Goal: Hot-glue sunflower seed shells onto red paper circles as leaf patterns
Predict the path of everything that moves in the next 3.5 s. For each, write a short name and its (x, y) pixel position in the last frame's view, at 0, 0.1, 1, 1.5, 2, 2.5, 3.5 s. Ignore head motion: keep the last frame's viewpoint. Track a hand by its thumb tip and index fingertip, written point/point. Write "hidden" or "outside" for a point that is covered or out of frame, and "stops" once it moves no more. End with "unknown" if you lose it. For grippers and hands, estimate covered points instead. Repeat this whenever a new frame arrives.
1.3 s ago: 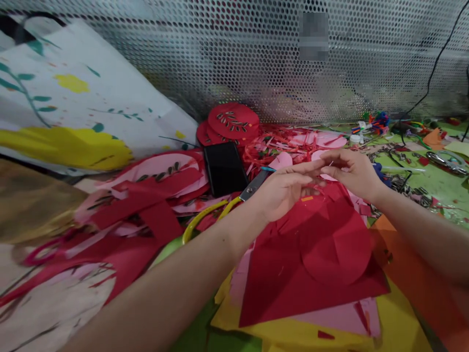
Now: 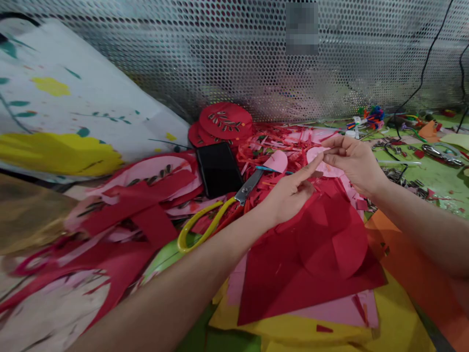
left hand: (313, 191)/(324, 155) (314, 190)/(323, 155) (300, 164)/(319, 158) (309, 175)/(306, 175) (307, 185)/(306, 187) (296, 191)/(297, 193) (350, 238)/(357, 224)
right hand: (320, 159)/(322, 148) (320, 158)/(323, 149) (318, 163)/(321, 150) (318, 162)/(321, 149) (322, 163)/(319, 162) (317, 189)/(314, 187) (350, 176)/(359, 177)

